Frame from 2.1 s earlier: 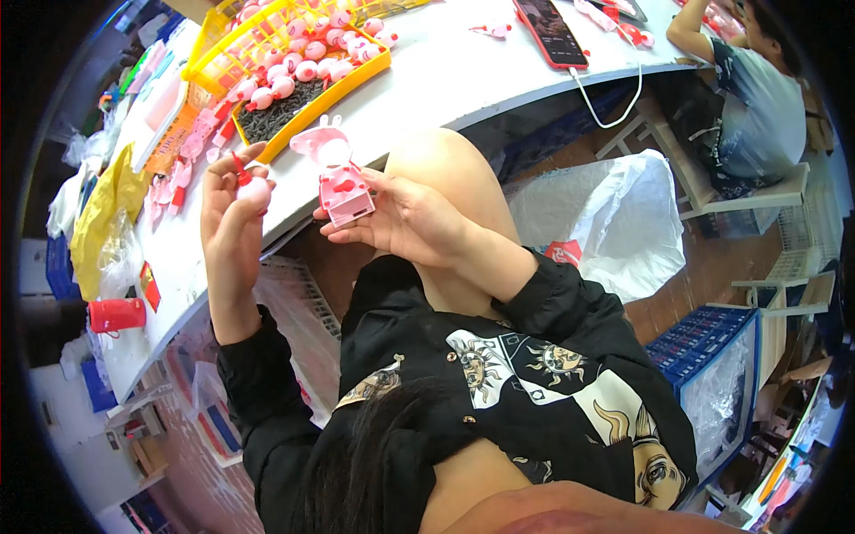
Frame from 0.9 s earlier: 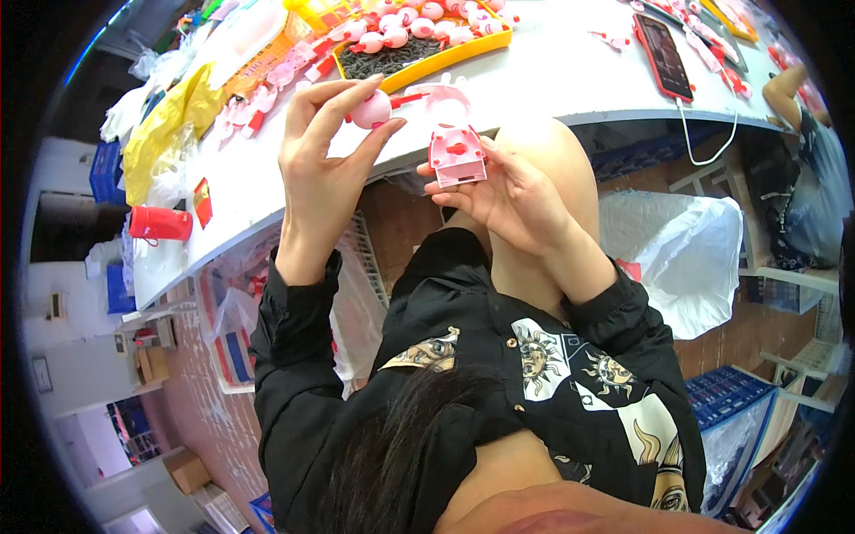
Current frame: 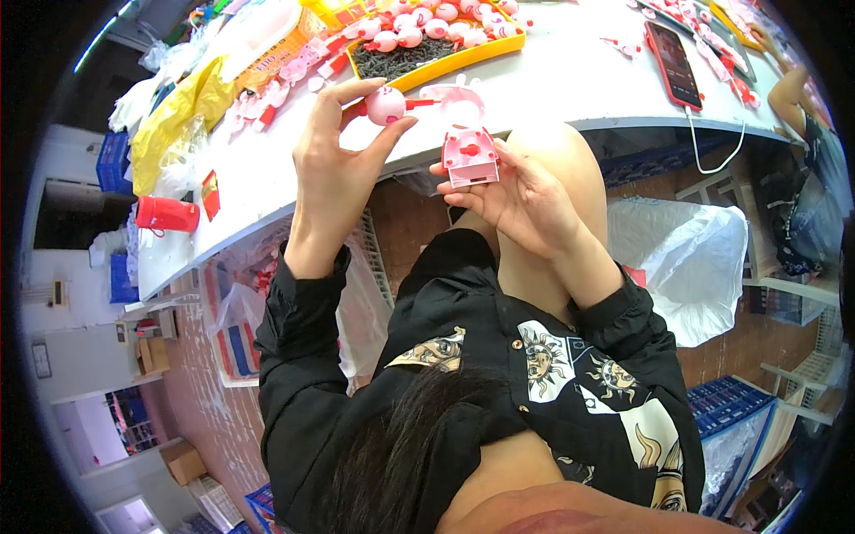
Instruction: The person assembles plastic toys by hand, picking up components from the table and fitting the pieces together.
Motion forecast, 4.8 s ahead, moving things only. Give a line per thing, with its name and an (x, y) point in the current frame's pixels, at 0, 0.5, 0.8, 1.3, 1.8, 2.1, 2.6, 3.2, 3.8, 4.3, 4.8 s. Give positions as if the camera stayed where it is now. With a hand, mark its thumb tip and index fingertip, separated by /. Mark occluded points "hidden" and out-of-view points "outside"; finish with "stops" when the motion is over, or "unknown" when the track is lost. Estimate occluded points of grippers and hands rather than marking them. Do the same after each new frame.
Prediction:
pink pig-shaped toy shell with open inside: (468, 142) (429, 134) (432, 132) (418, 124) (425, 126) (420, 128) (453, 127) (429, 120) (468, 141) (461, 170) (462, 202)
pink ball head with red stem: (385, 104) hidden hidden hidden hidden hidden hidden hidden (307, 139) (368, 150) (410, 172)
left hand: (406, 118)/(376, 84) (441, 168)/(426, 133) (254, 173)/(262, 149) (257, 155)/(254, 146) (289, 155)/(283, 154) (293, 159)/(280, 159) (289, 151)/(281, 143) (297, 148)/(288, 137) (289, 151)/(297, 121) (360, 163)/(364, 108) (409, 193)/(411, 147)
right hand: (502, 139)/(451, 144) (438, 129)/(414, 140) (452, 123)/(423, 133) (438, 110)/(413, 124) (443, 117)/(413, 130) (444, 117)/(414, 123) (451, 112)/(416, 129) (438, 112)/(412, 134) (506, 140)/(455, 144) (494, 159)/(449, 168) (492, 197)/(447, 206)

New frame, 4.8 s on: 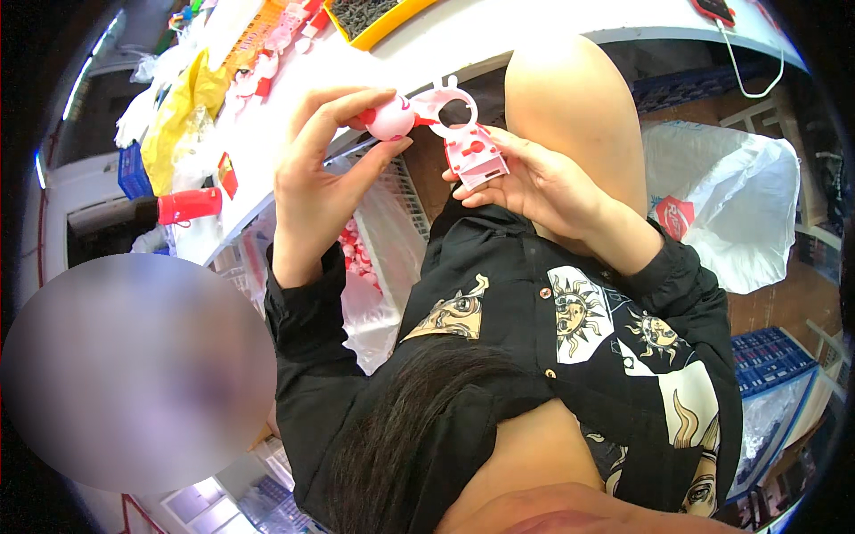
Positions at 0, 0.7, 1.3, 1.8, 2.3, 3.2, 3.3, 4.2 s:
pink pig-shaped toy shell with open inside: (465, 139) (466, 141) (468, 145) (467, 147) (466, 156) (445, 140) (419, 150) (417, 139)
pink ball head with red stem: (390, 117) (423, 112) (441, 114) (455, 113) (449, 123) (431, 112) (409, 119) (408, 107)
left hand: (396, 140)/(382, 91) (415, 139)/(414, 89) (433, 137)/(441, 91) (436, 135)/(454, 99) (451, 152)/(433, 119) (417, 131)/(401, 109) (405, 122)/(391, 100) unknown
right hand: (497, 129)/(451, 145) (497, 124)/(455, 150) (498, 128)/(455, 151) (499, 135)/(454, 142) (500, 146)/(454, 142) (461, 196)/(441, 145) (433, 204)/(418, 149) (437, 133)/(405, 128)

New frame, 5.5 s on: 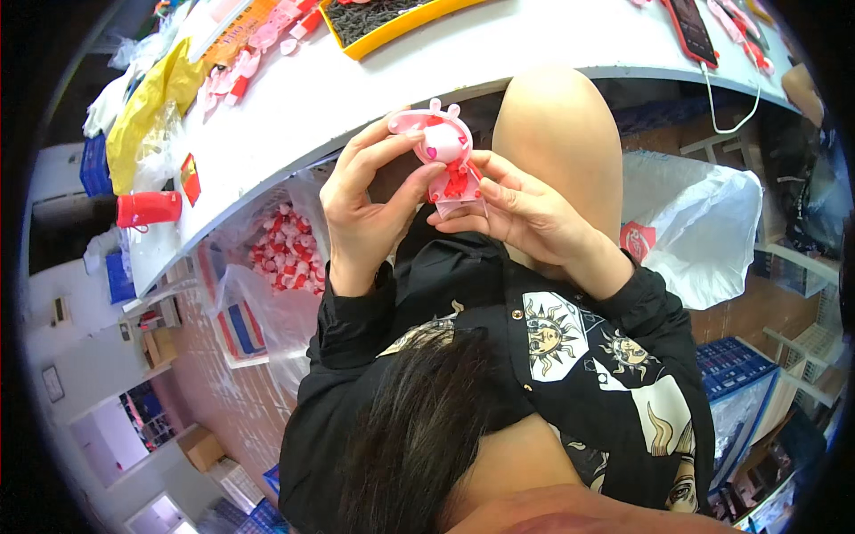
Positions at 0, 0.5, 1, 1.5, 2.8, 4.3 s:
pink ball head with red stem: (444, 143) (449, 140) (449, 139) (448, 128) (453, 132) (459, 130)
left hand: (432, 166)/(414, 132) (434, 163)/(428, 130) (444, 189)/(447, 172) (107, 447)/(138, 360) (62, 409)/(138, 468) (381, 18)/(375, 15)
right hand: (490, 176)/(446, 162) (495, 170)/(450, 165) (496, 166)/(453, 159) (501, 157)/(448, 160) stops

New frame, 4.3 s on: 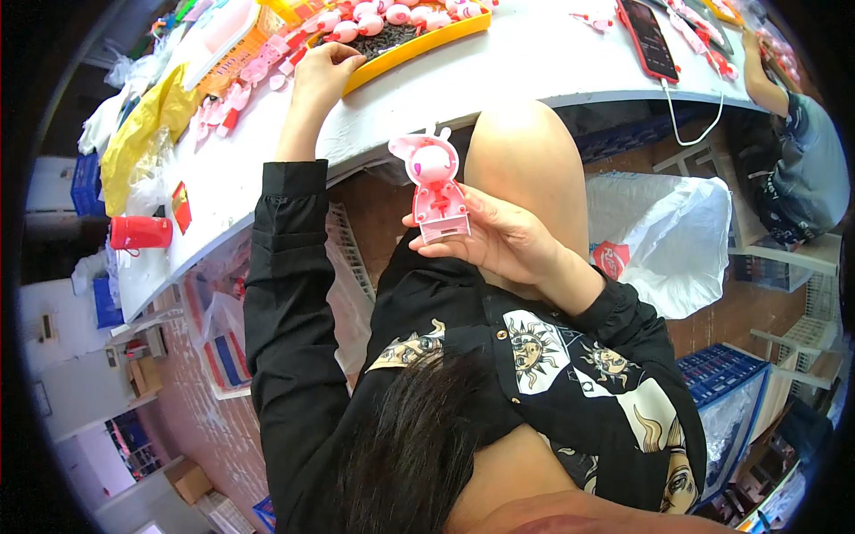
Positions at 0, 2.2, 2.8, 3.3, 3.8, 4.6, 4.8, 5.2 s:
pink and red toy cover shell: hidden (212, 120) (305, 127) hidden hidden hidden hidden hidden
small pale pink toy arm piece: hidden hidden hidden hidden hidden hidden outside (426, 85)
left hand: (361, 58)/(356, 55) (229, 110)/(226, 104) (298, 113)/(302, 86) (434, 4)/(431, 1) (431, 10)/(426, 7) (436, 6)/(436, 3) outside (421, 81)/(425, 66)
right hand: (473, 191)/(423, 191) (469, 188)/(420, 190) (468, 189)/(420, 191) (464, 190)/(414, 192) (459, 197)/(412, 190) stops

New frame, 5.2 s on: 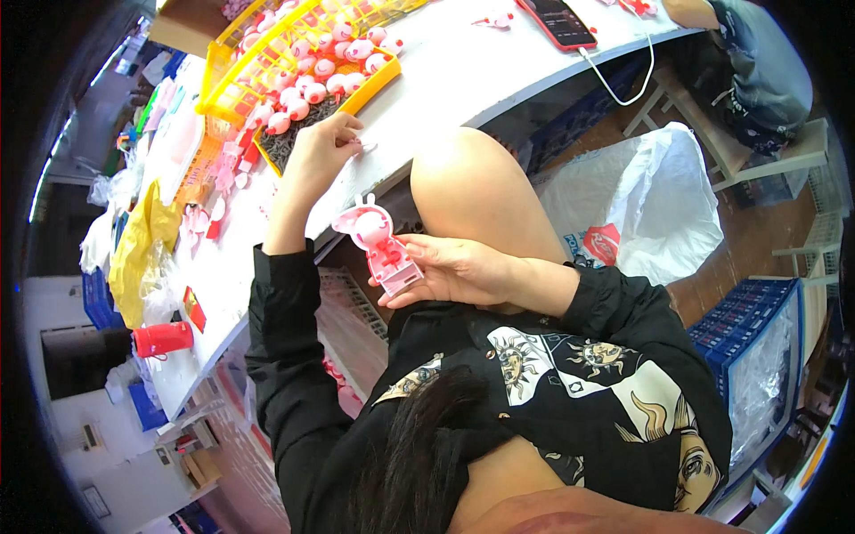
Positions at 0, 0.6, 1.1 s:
small black spring: hidden (326, 115) (378, 247)
left hand: (360, 143)/(359, 128) (321, 133)/(318, 116) (366, 258)/(367, 240)

